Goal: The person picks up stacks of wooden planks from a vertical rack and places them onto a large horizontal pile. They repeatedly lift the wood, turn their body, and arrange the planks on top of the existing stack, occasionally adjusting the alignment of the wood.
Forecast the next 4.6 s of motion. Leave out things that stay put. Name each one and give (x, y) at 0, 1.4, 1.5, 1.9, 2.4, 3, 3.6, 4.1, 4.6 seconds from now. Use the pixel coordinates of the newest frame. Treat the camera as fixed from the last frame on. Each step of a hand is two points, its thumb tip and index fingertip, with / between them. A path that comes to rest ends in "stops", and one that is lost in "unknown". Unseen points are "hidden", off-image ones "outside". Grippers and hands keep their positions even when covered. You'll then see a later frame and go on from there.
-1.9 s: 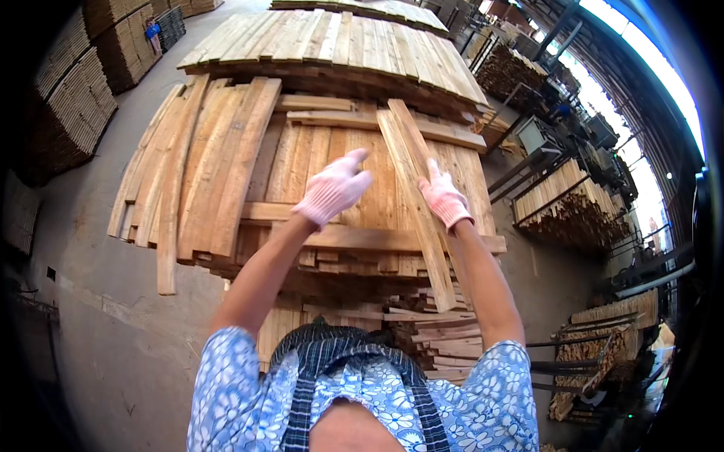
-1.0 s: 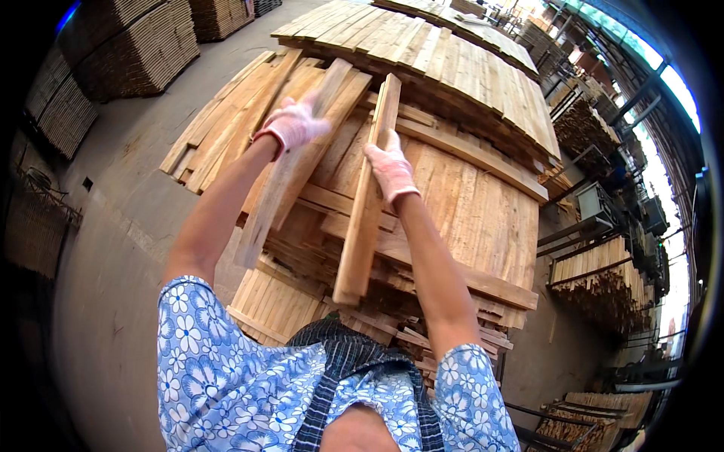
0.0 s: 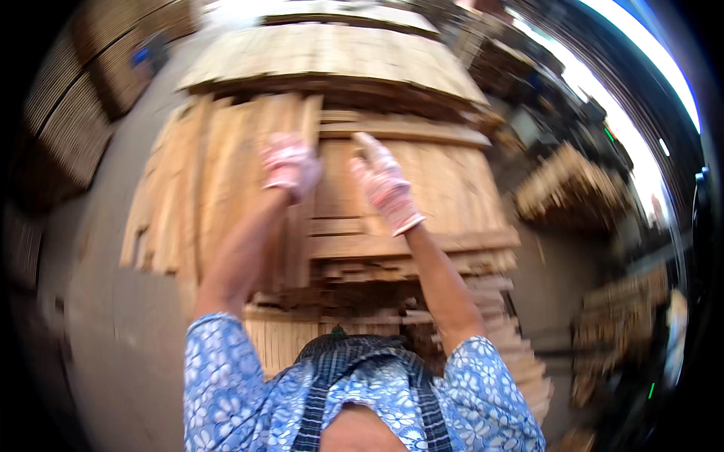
left hand: (309, 163)/(300, 145) (424, 335)/(421, 322) (416, 329)/(418, 312) (414, 325)/(412, 315) (447, 299)/(448, 286) (444, 294)/(434, 283) (445, 290)/(433, 281) (449, 294)/(434, 283) (430, 274)/(418, 273)
right hand: (353, 160)/(358, 133) (424, 342)/(421, 343) (429, 335)/(428, 335) (454, 325)/(469, 325) (450, 326)/(465, 320) (447, 300)/(452, 316) (451, 297)/(454, 304) (450, 311)/(455, 317) (458, 297)/(461, 305)

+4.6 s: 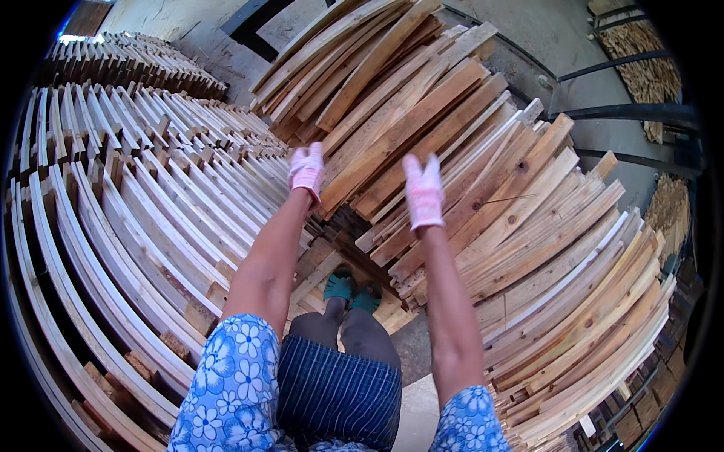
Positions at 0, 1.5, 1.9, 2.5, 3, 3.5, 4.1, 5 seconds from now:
bundle of wooden planks: (407, 147) (433, 166) (416, 256) (450, 245) (594, 341) hidden hidden hidden
slim brown wooden plank: hidden (436, 124) (388, 244) (355, 176) (355, 176) (355, 176) hidden hidden
left hand: (320, 141)/(308, 150) (447, 159)/(401, 139) (406, 291)/(375, 259) (451, 301)/(417, 231) outside unknown
right hand: (405, 154)/(433, 152) (447, 191)/(435, 179) (423, 300)/(424, 280) (470, 292)/(429, 270) outside/(475, 423) unknown

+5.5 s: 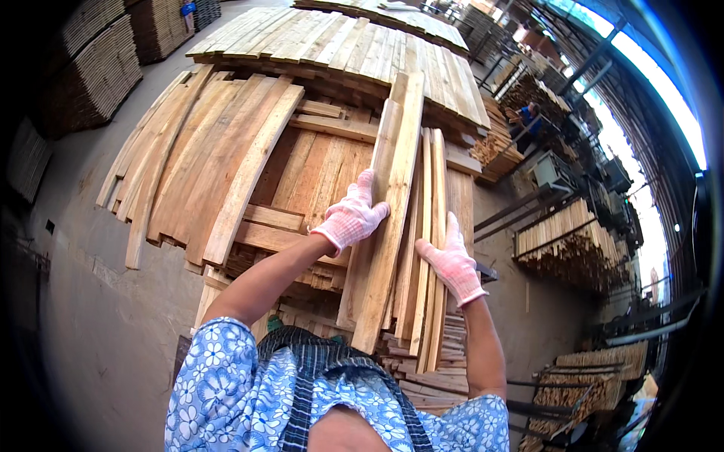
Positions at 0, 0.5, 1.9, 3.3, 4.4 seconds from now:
bundle of wooden planks: (409, 226) (406, 228) (415, 211) (397, 218) (422, 236)
grayish wooden plank: (371, 209) (319, 198) (258, 174) stops
left hand: (380, 206)/(360, 175) (336, 180)/(326, 146) (183, 152)/(177, 137) (308, 203)/(301, 163) (403, 207)/(389, 168)
right hand: (415, 242)/(450, 213) (451, 234)/(475, 206) (276, 157)/(302, 136) (408, 181)/(425, 152) (434, 218)/(452, 191)

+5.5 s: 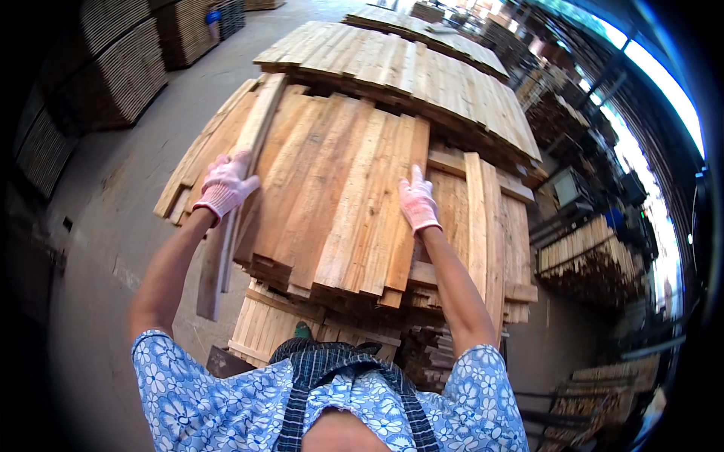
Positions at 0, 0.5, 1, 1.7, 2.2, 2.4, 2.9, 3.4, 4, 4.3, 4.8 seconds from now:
long narrow wooden plank: (232, 190) (240, 187) (258, 184) (254, 195) (257, 198) (257, 197) (225, 187) (238, 309) (273, 269) (256, 296) (267, 280)
narrow pale wooden plank: (476, 226) (473, 248) (425, 227) (423, 225) (423, 225) (423, 225) (423, 225) hidden hidden hidden hidden
light tan wooden plank: hidden hidden (480, 249) (480, 249) (472, 235) (432, 220) (449, 189) (335, 169) (342, 141) (345, 140) (349, 139)
left hand: (246, 180)/(240, 151) (251, 180)/(257, 148) (279, 174)/(283, 142) (277, 178)/(281, 150) (285, 180)/(287, 152) (292, 180)/(290, 149) (242, 153)/(229, 132) (202, 289)/(210, 283) (280, 289)/(266, 250) (266, 304)/(256, 279) (264, 283)/(255, 267)
right hand: (395, 183)/(410, 169) (463, 237)/(476, 217) (421, 201)/(422, 190) (485, 217)/(508, 197) (465, 207)/(490, 185) (424, 187)/(452, 165) (423, 175)/(433, 132) (349, 185)/(341, 154) (361, 154)/(351, 127) (360, 152)/(350, 126) (354, 152)/(348, 126)

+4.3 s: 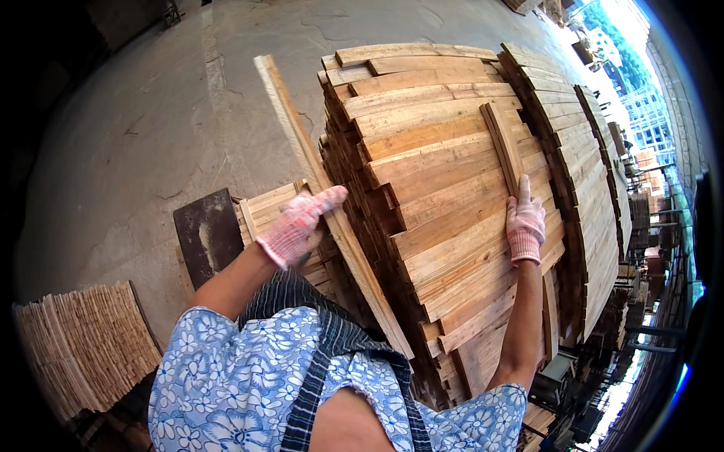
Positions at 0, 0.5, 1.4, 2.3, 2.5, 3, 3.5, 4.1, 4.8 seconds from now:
long narrow wooden plank: (330, 209) (350, 205) (383, 229) (348, 193) (334, 196) (334, 178) (431, 145) (452, 187) (452, 187)
light tan wooden plank: (515, 181) (519, 183) (515, 179) (512, 103) (509, 102) (520, 116) stops
left hand: (333, 224)/(347, 197) (347, 206)/(354, 186) (384, 251)/(394, 229) (359, 216)/(365, 220) (351, 212)/(354, 215) (335, 158)/(347, 172) (437, 220)/(431, 210) (385, 322)/(411, 309) (367, 400)/(366, 389)
right hand: (511, 199)/(526, 175) (509, 194)/(525, 173) (510, 193)/(524, 172) (513, 123)/(516, 98) (508, 123)/(511, 99) (440, 124)/(442, 93) (453, 225)/(458, 186) (435, 194)/(443, 160) (399, 427)/(408, 426)

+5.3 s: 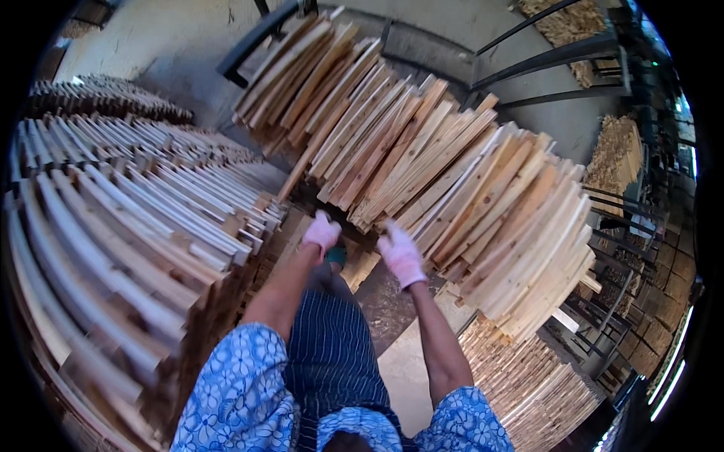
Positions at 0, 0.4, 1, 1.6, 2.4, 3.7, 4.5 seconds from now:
slim brown wooden plank: (308, 158) (321, 135) (367, 126) hidden hidden hidden hidden
bundle of wooden planks: (362, 141) (362, 141) (355, 130) (351, 130) (347, 134) (350, 197) hidden
left hand: (334, 225)/(322, 218) (290, 182)/(280, 169) (339, 168)/(324, 156) (325, 159)/(311, 161) (339, 163)/(326, 167) (342, 227)/(334, 225) (311, 369)/(249, 274)
right hand: (384, 233)/(392, 218) (418, 161)/(444, 156) (348, 167)/(363, 151) (325, 164)/(361, 168) (355, 159)/(366, 164) (363, 205)/(353, 211) (402, 383)/(406, 235)

